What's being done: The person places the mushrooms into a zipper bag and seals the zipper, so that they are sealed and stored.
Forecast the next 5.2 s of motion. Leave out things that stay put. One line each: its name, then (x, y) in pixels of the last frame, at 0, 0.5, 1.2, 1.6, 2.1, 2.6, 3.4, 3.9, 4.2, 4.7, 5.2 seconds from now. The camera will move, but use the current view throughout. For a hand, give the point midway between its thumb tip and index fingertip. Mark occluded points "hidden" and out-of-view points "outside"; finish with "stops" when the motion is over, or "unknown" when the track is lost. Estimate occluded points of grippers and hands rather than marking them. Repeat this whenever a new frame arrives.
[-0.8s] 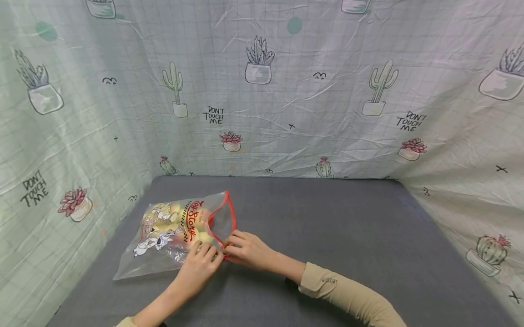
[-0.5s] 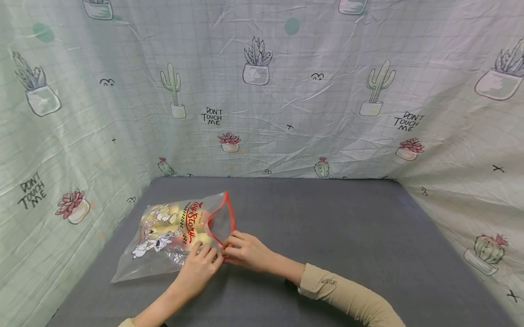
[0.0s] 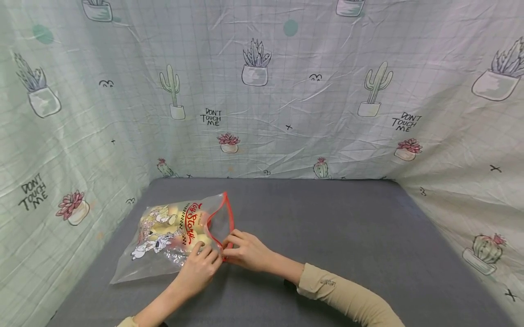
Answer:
right hand: (220, 260) (219, 259) (221, 255) (221, 254) (221, 251) (220, 253) (219, 252) (219, 248) (219, 245) (220, 241) (221, 236)

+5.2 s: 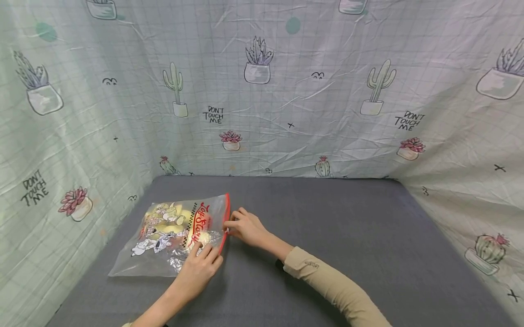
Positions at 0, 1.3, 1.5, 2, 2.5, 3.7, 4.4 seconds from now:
left hand: (214, 262) (215, 262) (214, 261) (213, 263) (212, 266) (208, 269) (201, 269)
right hand: (223, 234) (225, 225) (225, 224) (225, 222) (226, 219) (227, 212) (229, 208)

